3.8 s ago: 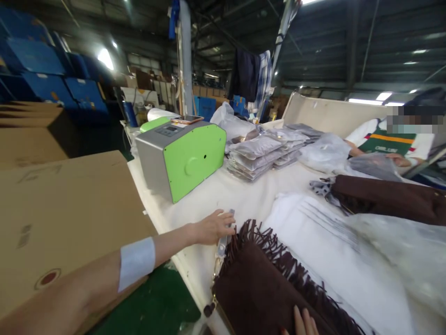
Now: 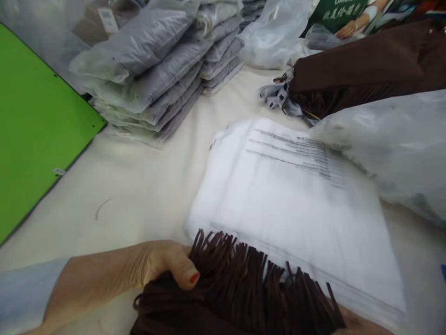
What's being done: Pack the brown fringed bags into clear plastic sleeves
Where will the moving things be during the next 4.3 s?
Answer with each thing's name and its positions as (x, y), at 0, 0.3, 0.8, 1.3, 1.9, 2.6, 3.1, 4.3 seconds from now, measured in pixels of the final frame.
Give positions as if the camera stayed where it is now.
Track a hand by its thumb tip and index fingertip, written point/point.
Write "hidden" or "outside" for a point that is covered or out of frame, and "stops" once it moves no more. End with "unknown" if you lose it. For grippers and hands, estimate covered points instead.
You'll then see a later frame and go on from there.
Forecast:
brown fringed bag: (240, 298) (237, 302) outside outside outside stops
clear plastic sleeve with printed text: (293, 200) (293, 200) (293, 200) (293, 200) (279, 191) (287, 194) (282, 198) (277, 235)
left hand: (193, 284)/(231, 281) (199, 309)/(240, 284) outside unknown

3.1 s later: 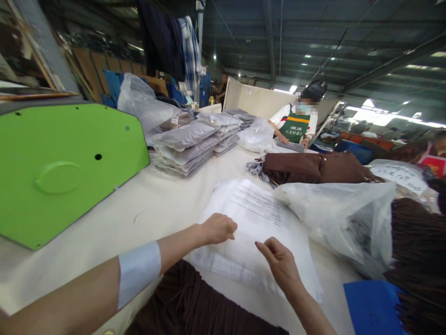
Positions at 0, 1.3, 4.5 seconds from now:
brown fringed bag: (199, 312) (199, 312) (236, 317)
clear plastic sleeve with printed text: (252, 221) (247, 235) (254, 252)
left hand: (231, 237)/(227, 236) (189, 222)/(183, 225) (151, 310)/(162, 284)
right hand: (257, 242)/(266, 256) (298, 292)/(302, 288) outside/(188, 331)

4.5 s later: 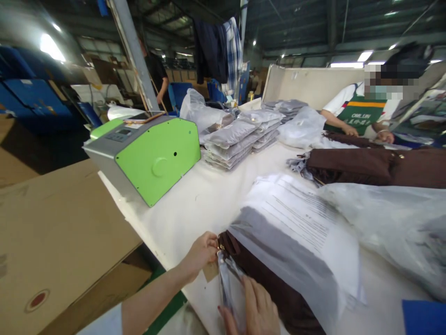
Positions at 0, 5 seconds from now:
brown fringed bag: (275, 274) (276, 239)
clear plastic sleeve with printed text: (293, 237) (289, 219)
left hand: (216, 254)/(220, 242) (223, 241)/(229, 230)
right hand: (224, 298)/(238, 275) (257, 266)/(254, 254)

